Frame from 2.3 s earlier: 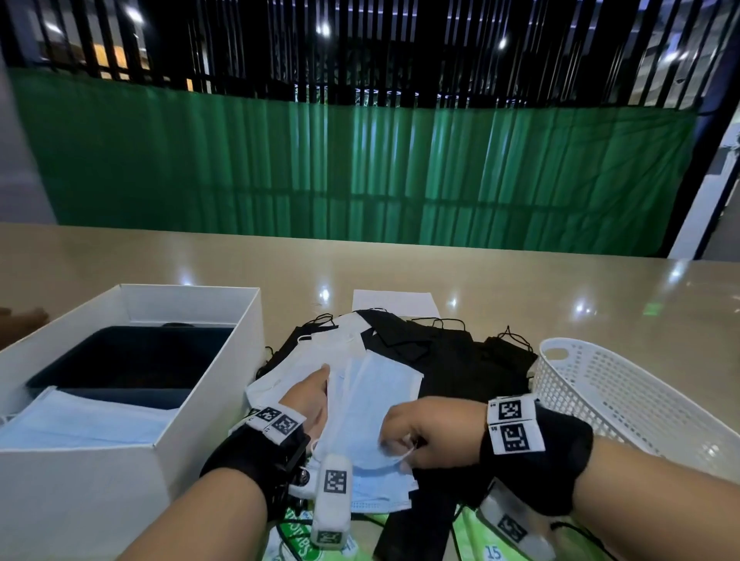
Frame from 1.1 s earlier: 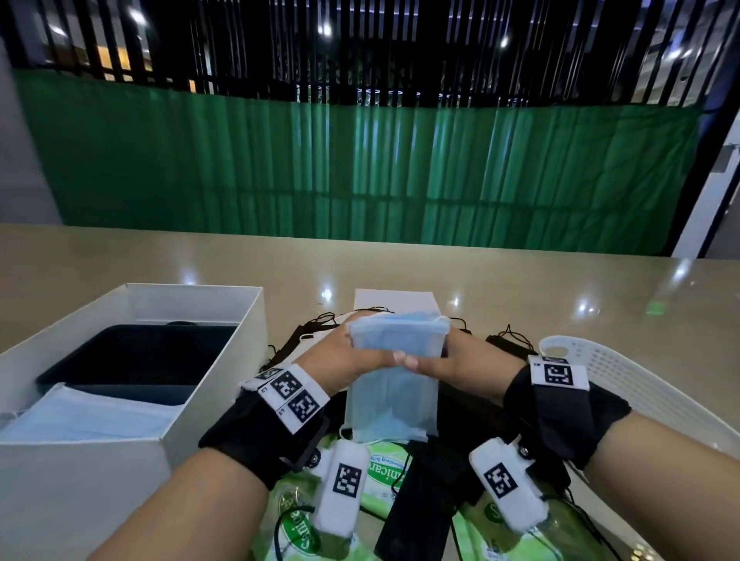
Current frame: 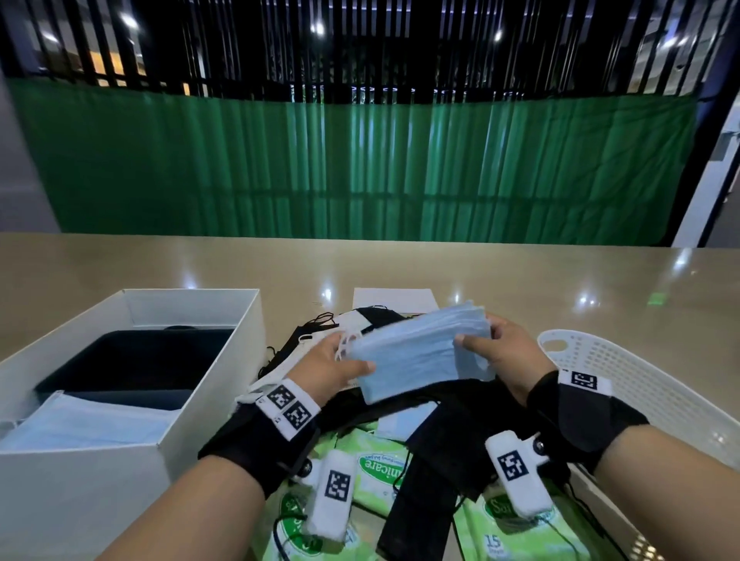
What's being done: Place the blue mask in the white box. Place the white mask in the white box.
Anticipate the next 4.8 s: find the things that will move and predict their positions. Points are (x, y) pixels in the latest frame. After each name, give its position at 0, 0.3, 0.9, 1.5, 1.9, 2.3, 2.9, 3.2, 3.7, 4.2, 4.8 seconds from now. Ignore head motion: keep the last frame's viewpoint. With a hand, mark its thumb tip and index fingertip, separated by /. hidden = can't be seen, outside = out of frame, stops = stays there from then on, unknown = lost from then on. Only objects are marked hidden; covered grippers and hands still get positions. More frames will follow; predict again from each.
stack of blue masks: (419, 353) (425, 380) (407, 376) (415, 381) (414, 377) (407, 323) (146, 284) (92, 358) (118, 401) (130, 411) (90, 424)
left hand: (374, 367)/(367, 345) (383, 393)/(377, 379) (372, 395)/(374, 384) (378, 407)/(379, 382) (382, 402)/(373, 385) (366, 324)/(365, 302) (39, 264)/(43, 274) outside (24, 419)/(18, 393) (89, 423)/(37, 420) (244, 295)/(248, 291)
right hand: (456, 338)/(455, 329) (457, 390)/(462, 365) (446, 374)/(420, 323) (461, 371)/(470, 316) (464, 387)/(455, 348) (460, 321)/(452, 312) (288, 320)/(281, 295) (196, 377)/(188, 358) (207, 385)/(194, 357) (204, 391)/(193, 356) (351, 331)/(337, 332)

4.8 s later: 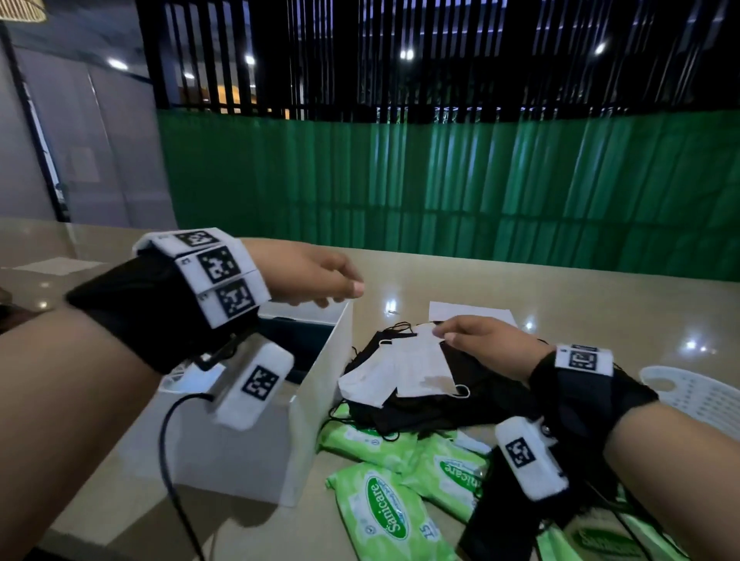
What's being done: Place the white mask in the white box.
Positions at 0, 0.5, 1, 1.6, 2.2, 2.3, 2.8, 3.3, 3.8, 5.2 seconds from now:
white mask: (370, 379) (370, 379) (405, 365) (410, 376) (466, 350) (454, 377) (443, 391) (426, 396) (419, 394) (503, 377)
white mask: (422, 365) (422, 365) (430, 367) (488, 366) (500, 379) (497, 379) (515, 357) (452, 398) (446, 407) (513, 395)
left hand: (364, 290)/(362, 289) (441, 346)/(417, 345) (382, 401)/(378, 398) (388, 399)/(379, 394) (438, 353)/(439, 346) (431, 377)/(434, 372) (414, 363)/(432, 378) (416, 360)/(439, 377) (427, 388)/(431, 384) (437, 333)/(435, 330)
right hand: (442, 336)/(429, 336) (496, 379)/(498, 383) (443, 379)/(462, 391) (521, 382)/(521, 379) (531, 408)/(535, 406) (528, 406)/(526, 399) (544, 374)/(531, 368) (485, 416)/(484, 413) (466, 413)/(480, 419) (522, 395)/(511, 383)

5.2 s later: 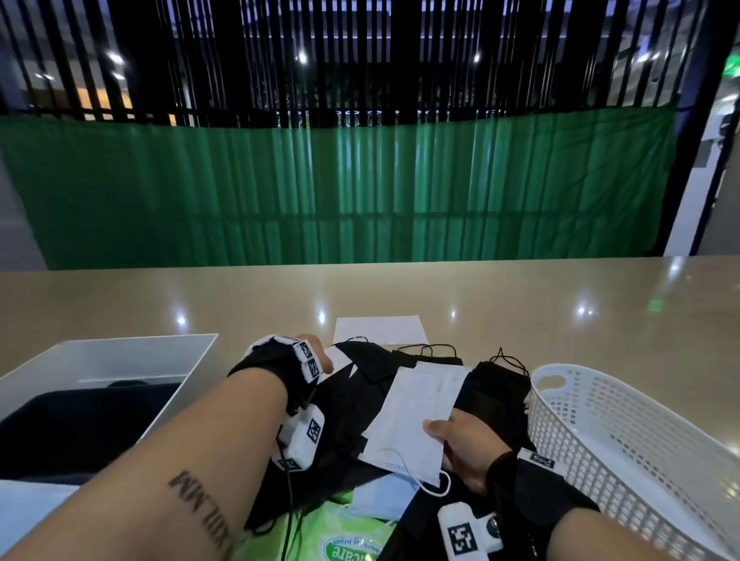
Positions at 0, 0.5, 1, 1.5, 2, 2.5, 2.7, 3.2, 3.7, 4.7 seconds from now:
white mask: (416, 421) (416, 419) (416, 419) (418, 417) (415, 443) hidden hidden hidden hidden hidden
white mask: (334, 360) (330, 360) (326, 360) (298, 268) (409, 388) (431, 420) (437, 422) (423, 420) (416, 415) (386, 428)
right hand: (421, 425)/(409, 413) (422, 422)/(409, 409) (424, 421)/(410, 407) (425, 420)/(410, 408) (448, 389)/(418, 403) (445, 388)/(419, 410) (446, 378)/(418, 404) (433, 424)/(423, 420) (419, 410)/(409, 393) (371, 417)/(355, 375)

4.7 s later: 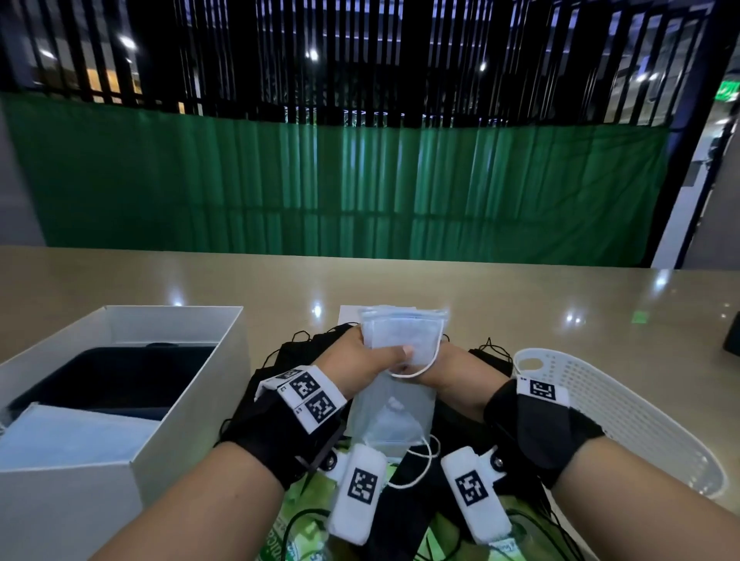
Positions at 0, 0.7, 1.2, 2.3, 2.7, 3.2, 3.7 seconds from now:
white mask: (397, 379) (390, 358) (185, 204) (113, 444) (112, 442) (98, 434) (124, 430)
left hand: (415, 355)/(414, 335) (395, 355)/(393, 351) (194, 213)/(202, 219) (112, 439)/(95, 418) (110, 444)/(79, 451) (111, 410)/(60, 470) (96, 453)/(109, 400)
right hand: (385, 370)/(371, 339) (393, 397)/(383, 374) (282, 352)/(287, 330) (181, 400)/(171, 380) (181, 403)/(163, 395) (221, 388)/(200, 373) (374, 370)/(364, 368)

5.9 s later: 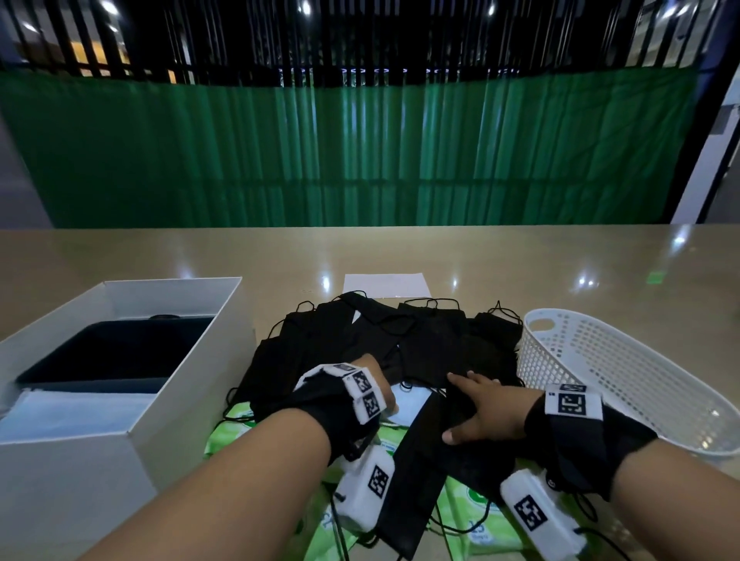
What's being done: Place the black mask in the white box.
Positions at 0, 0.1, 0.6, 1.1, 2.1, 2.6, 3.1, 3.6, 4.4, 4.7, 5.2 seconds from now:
single blue mask: (405, 405) (400, 401) (340, 403) (373, 405) (373, 405) (373, 405) (373, 405) (373, 405) (373, 405) (373, 405) hidden
black mask: (412, 492) (412, 492) (412, 492) (392, 524) (348, 394) (359, 402) (349, 349) (416, 363) (401, 375) (376, 389) (367, 387)
black mask: (472, 445) (478, 438) (476, 440) (458, 457) (379, 344) (410, 357) (418, 361) (443, 367) hidden hidden hidden
left hand: (397, 405)/(380, 385) (384, 400)/(377, 386) (293, 365)/(303, 367) (421, 473)/(388, 455) (344, 354)/(349, 342) (355, 352)/(381, 359) (340, 319)/(368, 317) (398, 344)/(402, 336) (384, 366)/(391, 367) (355, 385)/(365, 369) (349, 367)/(366, 368)
right hand: (439, 437)/(447, 368) (445, 426)/(457, 360) (477, 410)/(497, 352) (478, 416)/(493, 382) (431, 326)/(436, 341) (428, 353)/(407, 348) (435, 352)/(416, 341) (465, 324)/(419, 344) (407, 358)/(390, 348) (435, 337)/(443, 347) (472, 382)/(493, 369)

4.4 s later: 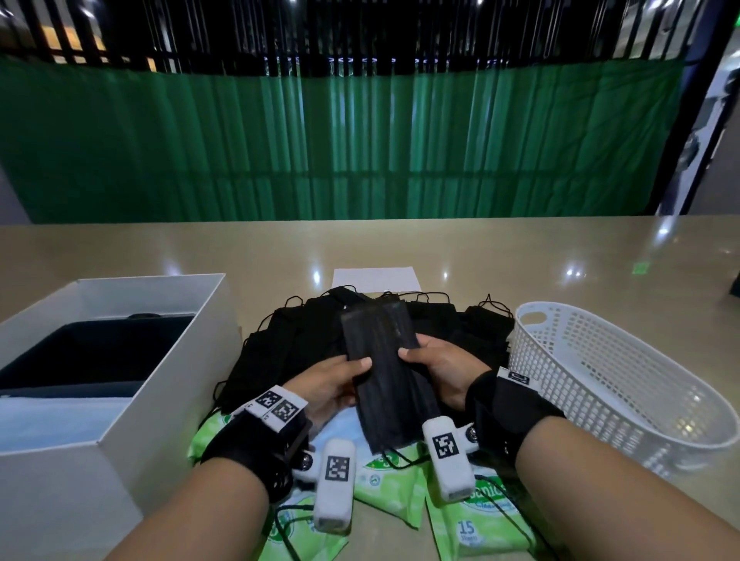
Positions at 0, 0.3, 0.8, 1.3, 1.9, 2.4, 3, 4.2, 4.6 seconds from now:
black mask: (390, 372) (367, 387) (360, 384) (361, 387) (356, 390) hidden hidden hidden hidden
black mask: hidden (473, 387) (478, 388) (457, 358) (394, 319) (361, 372) (355, 380) (356, 382) (346, 407)
black mask: hidden (402, 348) (402, 348) (402, 348) (402, 348) (402, 348) (402, 348) (438, 337) (347, 332)
left hand: (373, 363)/(380, 364) (343, 383)/(354, 366) (337, 365)/(355, 365) (337, 364)/(355, 367) (330, 356)/(354, 363) (315, 348)/(352, 356) (346, 363)/(360, 361) (339, 362)/(359, 367) (322, 347)/(355, 360)
right hand: (396, 354)/(379, 345) (425, 333)/(432, 343) (461, 377)/(483, 364) (466, 345)/(470, 348) (414, 300)/(397, 298) (379, 361)/(383, 366) (429, 335)/(433, 342) (465, 322)/(467, 311) (397, 339)/(400, 314)

